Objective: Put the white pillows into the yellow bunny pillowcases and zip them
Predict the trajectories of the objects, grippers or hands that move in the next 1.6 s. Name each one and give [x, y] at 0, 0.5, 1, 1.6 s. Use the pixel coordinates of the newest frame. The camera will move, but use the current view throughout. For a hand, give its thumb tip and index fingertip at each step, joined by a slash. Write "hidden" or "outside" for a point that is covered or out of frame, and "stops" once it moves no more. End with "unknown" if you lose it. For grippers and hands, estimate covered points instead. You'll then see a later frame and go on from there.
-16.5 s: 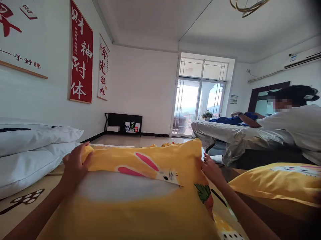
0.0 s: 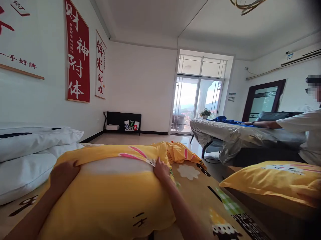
pillow in yellow bunny pillowcase: [113, 190] [117, 199] [114, 198] [116, 194]
right hand: [158, 166]/[159, 159] [171, 210]/[169, 195] unknown

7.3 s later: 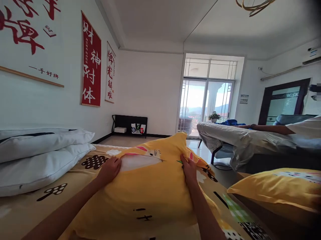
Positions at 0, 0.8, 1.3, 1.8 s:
pillow in yellow bunny pillowcase: [148, 187] [187, 139] [181, 157] hidden
left hand: [119, 164]/[119, 166] [129, 144]/[129, 151] [145, 140]/[150, 145] unknown
right hand: [179, 153]/[178, 160] [208, 137]/[206, 148] [201, 157]/[205, 172] [172, 202]/[169, 194]

